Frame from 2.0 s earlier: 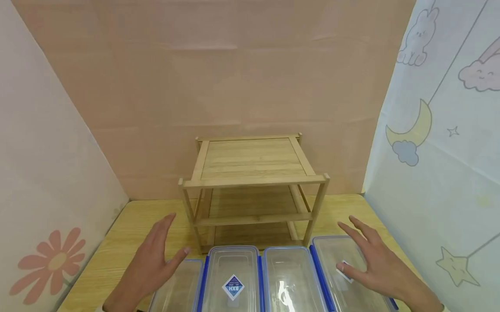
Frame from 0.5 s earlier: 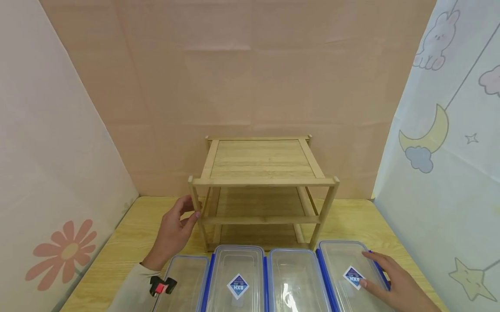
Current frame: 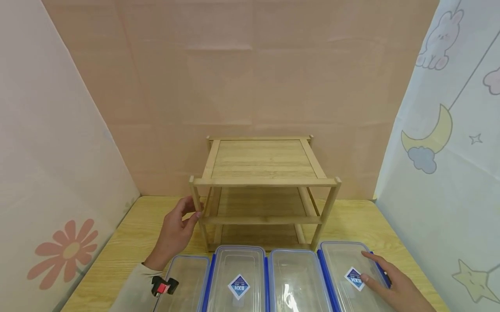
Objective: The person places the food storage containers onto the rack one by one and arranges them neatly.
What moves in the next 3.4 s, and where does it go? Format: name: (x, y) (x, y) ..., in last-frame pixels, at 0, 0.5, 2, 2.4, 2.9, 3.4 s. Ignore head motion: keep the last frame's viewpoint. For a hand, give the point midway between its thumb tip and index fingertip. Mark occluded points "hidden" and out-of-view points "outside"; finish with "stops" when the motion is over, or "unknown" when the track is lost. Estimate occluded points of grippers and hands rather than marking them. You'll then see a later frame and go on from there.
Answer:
clear container with dark blue clips and diamond label: (359, 284) (359, 284) (384, 268) (396, 257) (399, 231) (369, 195)
right hand: (369, 269) (372, 267) (402, 237) (416, 224) (420, 197) (391, 160)

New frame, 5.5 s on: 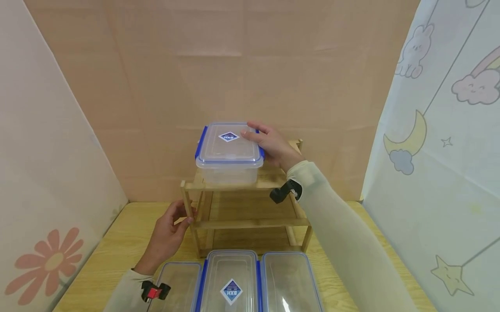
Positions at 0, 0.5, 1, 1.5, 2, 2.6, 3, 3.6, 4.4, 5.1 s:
right hand: (247, 125) (246, 129) (253, 127) (263, 128) (274, 138) (289, 162) (301, 183) (302, 220) (310, 250) (310, 263)

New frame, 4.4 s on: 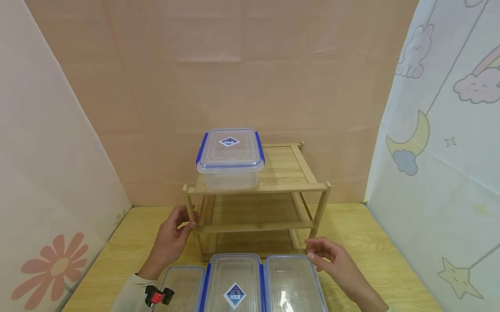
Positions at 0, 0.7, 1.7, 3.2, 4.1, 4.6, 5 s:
clear container with light blue rim: (295, 293) (295, 293) (294, 292) (305, 288) (317, 284) (319, 278) (325, 272)
right hand: (313, 252) (314, 265) (311, 270) (321, 265) (332, 256) (335, 248) (338, 237)

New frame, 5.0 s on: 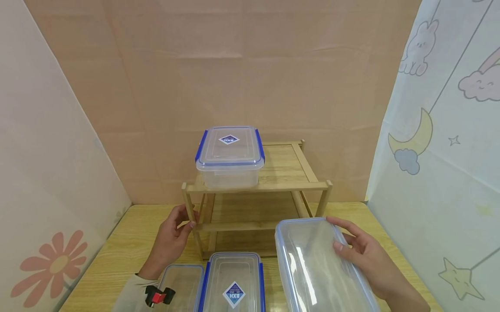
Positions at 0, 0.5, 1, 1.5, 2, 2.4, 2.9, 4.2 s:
clear container with light blue rim: (325, 273) (331, 264) (334, 247) (333, 218) (323, 188) (314, 171) (304, 157) (295, 154)
right hand: (338, 237) (344, 223) (347, 203) (349, 173) (340, 148) (332, 134) (322, 125) (312, 126)

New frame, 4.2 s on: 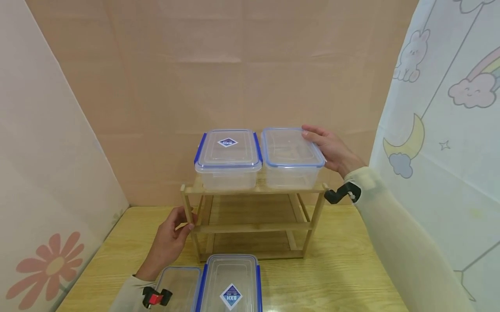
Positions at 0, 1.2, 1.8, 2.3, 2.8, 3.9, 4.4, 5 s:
right hand: (308, 129) (331, 157) (333, 191) (323, 216) (320, 231) (276, 262) (262, 275) (259, 298)

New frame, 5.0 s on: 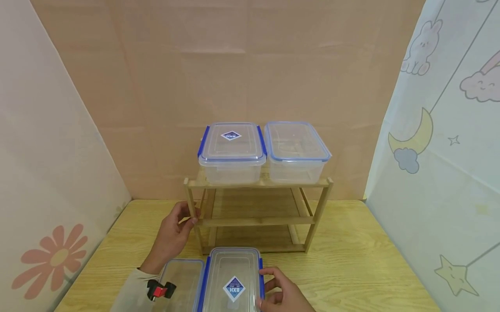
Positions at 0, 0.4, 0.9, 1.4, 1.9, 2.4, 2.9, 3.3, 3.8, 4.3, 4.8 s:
clear container with dark blue clips and diamond label: (234, 291) (234, 291) (234, 291) (235, 291) (236, 291) (237, 293) (238, 288) (239, 282) (238, 272) (237, 255) (235, 242)
right hand: (262, 293) (262, 311) unknown

